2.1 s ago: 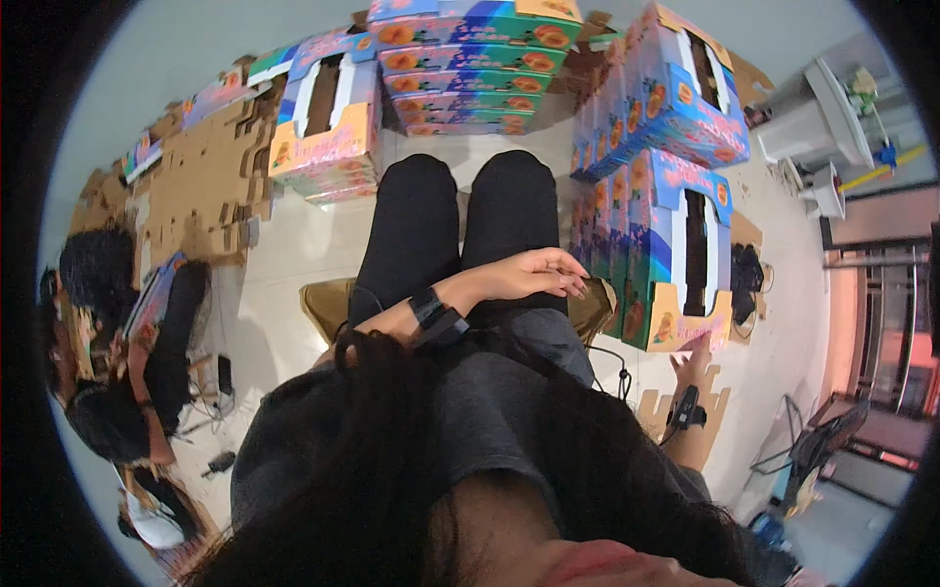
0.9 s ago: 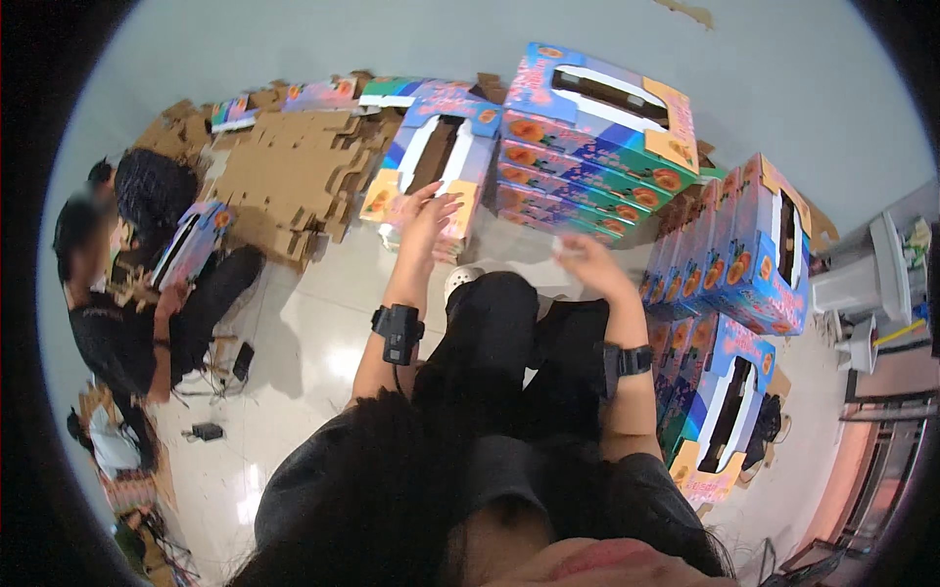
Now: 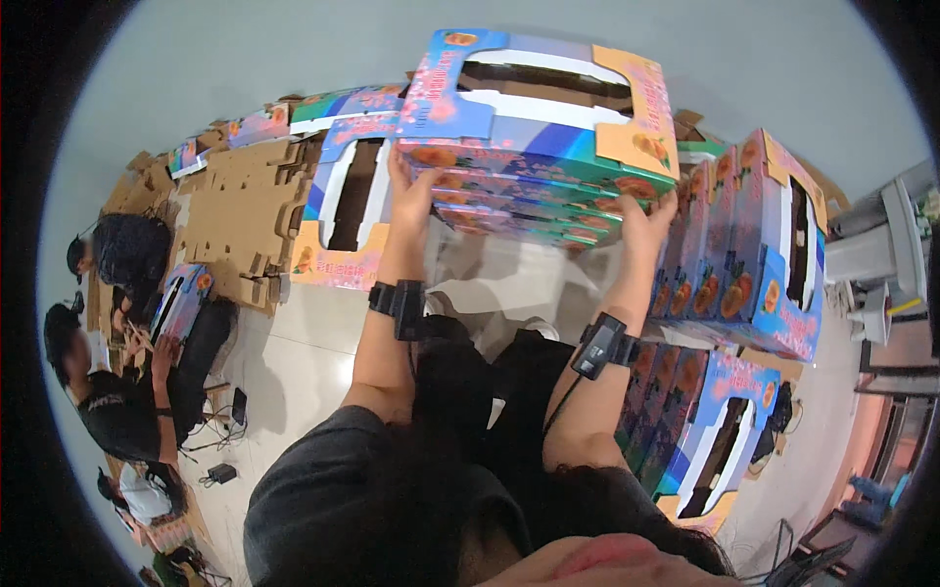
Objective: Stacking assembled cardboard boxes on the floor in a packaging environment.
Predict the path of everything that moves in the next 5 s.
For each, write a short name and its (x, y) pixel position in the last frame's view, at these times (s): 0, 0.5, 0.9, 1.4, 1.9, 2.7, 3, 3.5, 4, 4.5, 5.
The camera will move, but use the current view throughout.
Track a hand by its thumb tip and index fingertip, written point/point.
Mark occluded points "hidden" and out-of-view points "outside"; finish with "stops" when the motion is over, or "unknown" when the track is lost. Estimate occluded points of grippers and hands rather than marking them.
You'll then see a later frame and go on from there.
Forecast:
colorful peach-print cardboard box: (539, 106) (540, 123) (541, 125) (540, 125) (539, 125) (538, 124) (539, 115) (541, 112) (533, 108) stops
colorful peach-print cardboard box: (181, 304) (181, 304) (181, 304) (181, 304) (181, 304) (181, 304) (181, 304) (181, 304) (181, 304) (181, 304) (317, 173)
left hand: (443, 169)/(405, 137) (411, 164)/(391, 157) (429, 148)/(403, 151) (425, 151)/(404, 147) (427, 151)/(403, 149) (421, 155)/(396, 159) (406, 165)/(395, 163) (420, 160)/(405, 147) (419, 167)/(411, 155) (405, 185)/(368, 172) (266, 248)/(254, 258)
right hand: (631, 192)/(668, 184) (680, 186)/(679, 205) (617, 170)/(665, 199) (615, 171)/(666, 201) (621, 171)/(666, 204) (640, 173)/(666, 200) (657, 177)/(672, 193) (656, 174)/(669, 182) (660, 180)/(644, 175) (681, 188)/(664, 175) (666, 180)/(677, 189)

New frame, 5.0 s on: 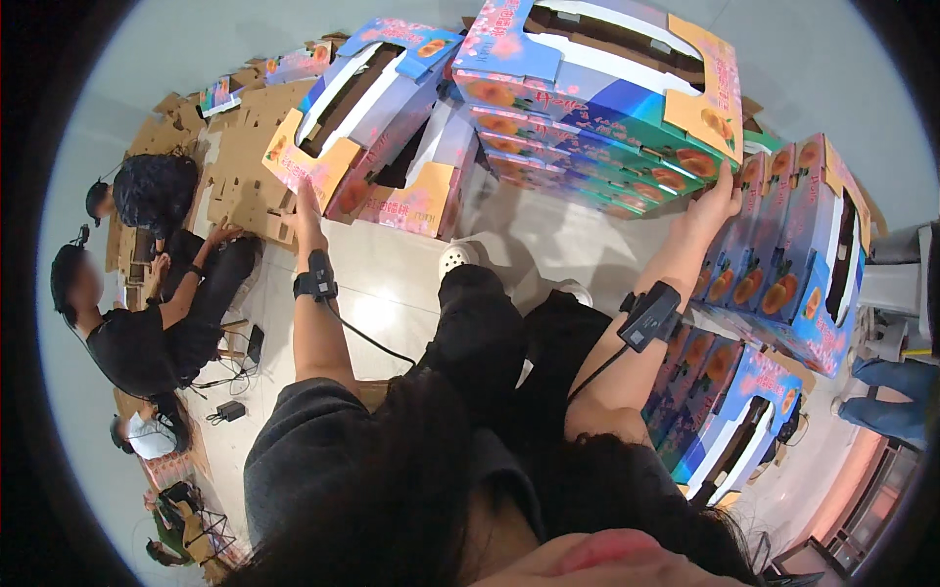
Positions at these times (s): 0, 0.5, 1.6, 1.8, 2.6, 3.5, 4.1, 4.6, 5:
colorful peach-print cardboard box: (360, 110) (355, 110) (337, 149) (341, 152) (326, 210) (313, 254) (308, 279) (240, 368) (293, 325)
left hand: (299, 184)/(285, 194) (290, 175)/(305, 165) (331, 207)/(349, 202) (329, 218)/(347, 211) (331, 265)/(357, 233) (276, 236)/(251, 218) (291, 244)/(297, 216) (233, 188)/(240, 146) (235, 156)/(259, 138)
right hand: (727, 163)/(735, 175) (739, 176)/(741, 186) (697, 147)/(721, 158) (689, 143)/(713, 154) (510, 105)/(578, 101) (505, 130)/(547, 97) (518, 156)/(533, 93) (490, 180)/(517, 100) (465, 200)/(503, 103)

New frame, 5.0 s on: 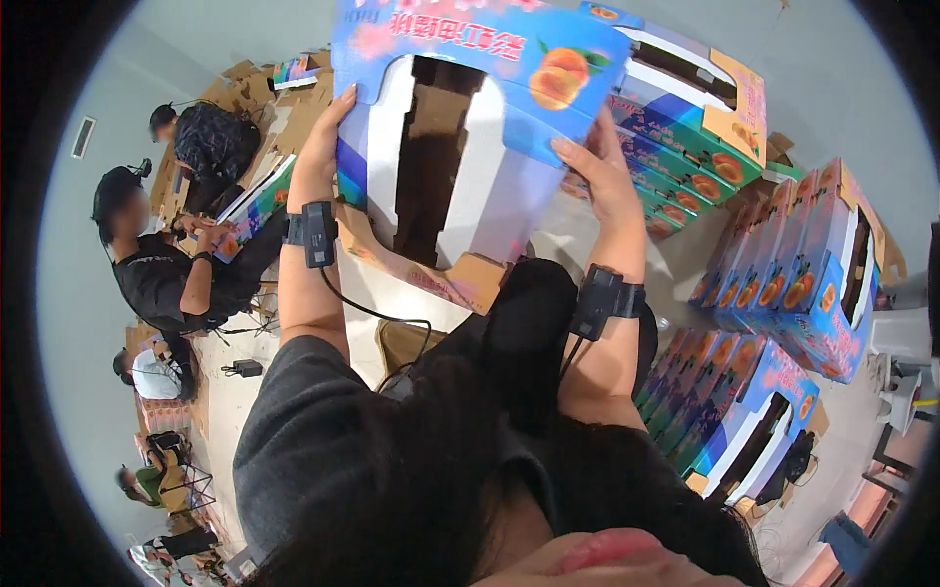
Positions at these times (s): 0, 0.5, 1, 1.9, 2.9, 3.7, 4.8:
colorful peach-print cardboard box: (455, 144) (409, 165) (366, 188) (603, 85) (712, 114) (705, 109) (695, 109)
stack of peach-print cardboard boxes: (512, 166) (512, 166) (512, 166) (512, 166) (479, 130) (477, 128) (476, 143)
left hand: (352, 90)/(369, 87) (328, 131)/(346, 129) (286, 195)/(302, 186) (490, 190)/(482, 169) (514, 173)/(478, 144) (515, 168)/(479, 138) (520, 224)/(498, 221)
right hand: (557, 144)/(584, 92) (467, 223)/(518, 152) (446, 267)/(456, 179) (697, 157)/(674, 120) (744, 158)/(744, 148) (758, 170)/(740, 145) (762, 173)/(743, 150)

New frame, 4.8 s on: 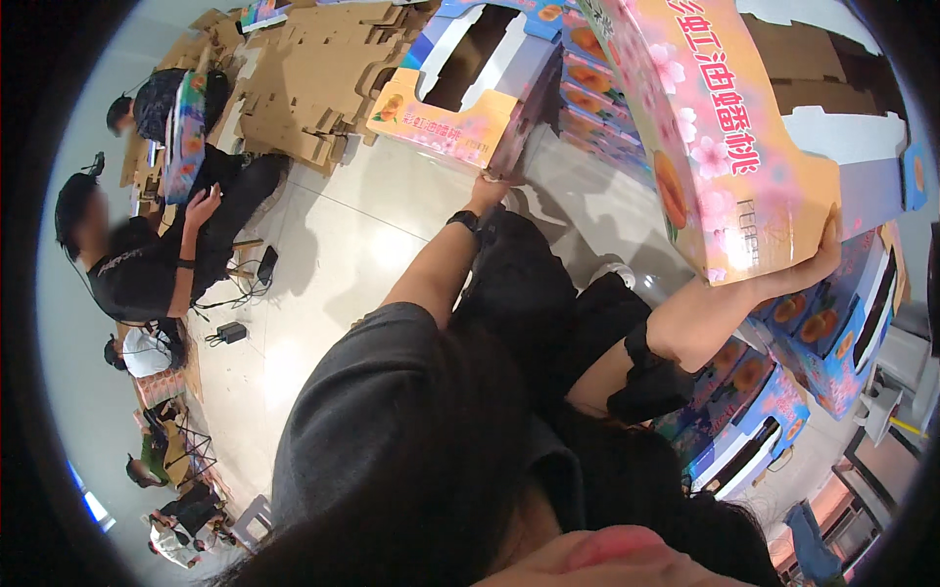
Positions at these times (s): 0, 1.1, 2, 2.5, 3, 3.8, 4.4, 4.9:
colorful peach-print cardboard box: (771, 110) (766, 138) (734, 101) (443, 70) (421, 55) (446, 40) (449, 45) (447, 53)
stack of peach-print cardboard boxes: (467, 85) (484, 81) (459, 84) hidden hidden (436, 129) (436, 129) (475, 145)
left hand: (517, 179)/(491, 172) (507, 182)/(502, 179) (360, 104)/(366, 106) (364, 128)/(369, 117) (297, 139)/(340, 135) (332, 80)/(349, 78) (327, 91)/(353, 87) (365, 121)/(385, 126)
right hand: (835, 224)/(817, 181) (820, 224)/(811, 189) (796, 212)/(806, 186) (513, 82)/(547, 55) (478, 82)/(489, 81) (452, 98)/(503, 65) (465, 97)/(521, 84) (524, 101)/(517, 111)

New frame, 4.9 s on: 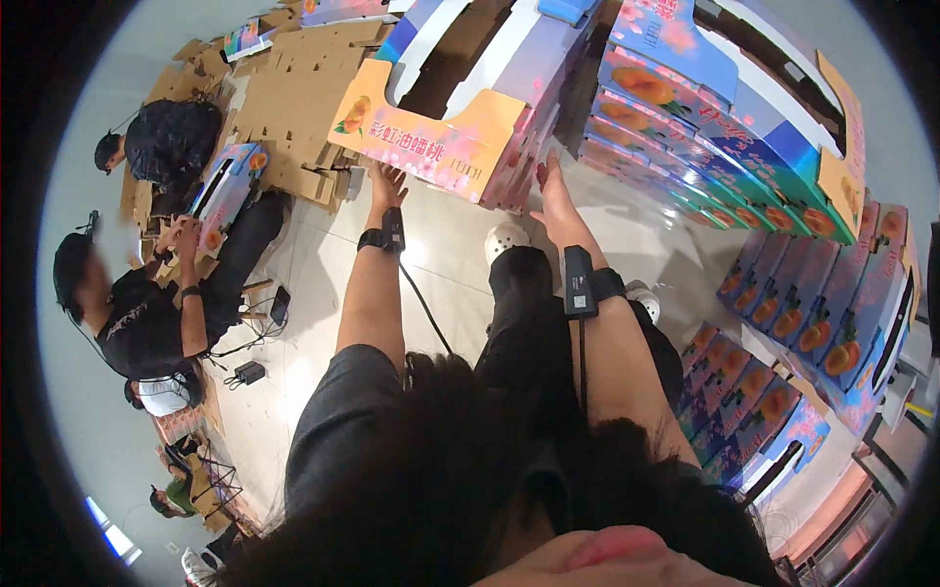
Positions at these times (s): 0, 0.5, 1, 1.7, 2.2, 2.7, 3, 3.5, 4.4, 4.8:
colorful peach-print cardboard box: (458, 81) (465, 83) (458, 83) (464, 55) stops
stack of peach-print cardboard boxes: (496, 183) (515, 178) (512, 180) (468, 185) stops
left hand: (369, 155)/(391, 156) (380, 164)/(396, 164) (380, 169)/(392, 168) (298, 231)/(314, 222) (465, 351)/(469, 336) (465, 345)/(465, 333) (466, 349)/(463, 332) (465, 352)/(464, 343) (470, 360)/(473, 352) (476, 357)/(477, 349)
right hand: (554, 141)/(540, 145) (539, 145)/(524, 148) (531, 158)/(516, 160) (532, 191)/(541, 179) (808, 327)/(813, 313) (750, 408)/(793, 397) (752, 406)/(796, 399) (764, 409)/(805, 403) (750, 410)/(790, 402) (757, 412)/(786, 408)

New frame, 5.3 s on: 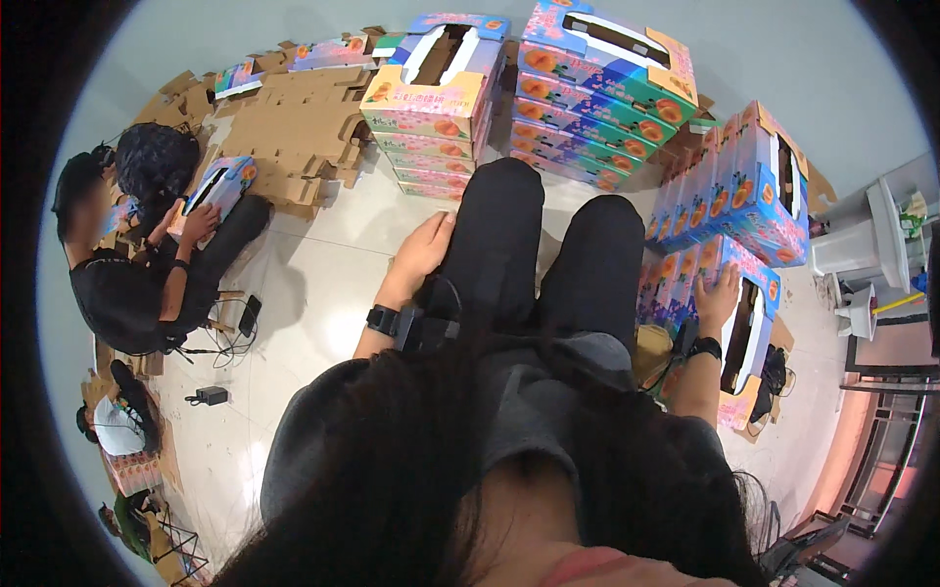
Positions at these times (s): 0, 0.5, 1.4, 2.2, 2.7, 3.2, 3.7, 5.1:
colorful peach-print cardboard box: (214, 197) (214, 197) (214, 197) (214, 197) (442, 46) (431, 54) (316, 85) (416, 301)
left hand: (449, 216)/(453, 221) (460, 226)/(447, 248) (464, 218)/(456, 252) (466, 216)/(457, 232) (454, 81)/(442, 57) (476, 75)/(441, 39) (352, 118)/(305, 80) (422, 330)/(405, 316)
right hand: (702, 278)/(729, 262) (702, 280)/(728, 265) (714, 278)/(739, 276) (710, 282)/(730, 272) (710, 285)/(731, 273) (712, 289)/(732, 276) (713, 285)/(734, 273) (722, 292)/(744, 275)

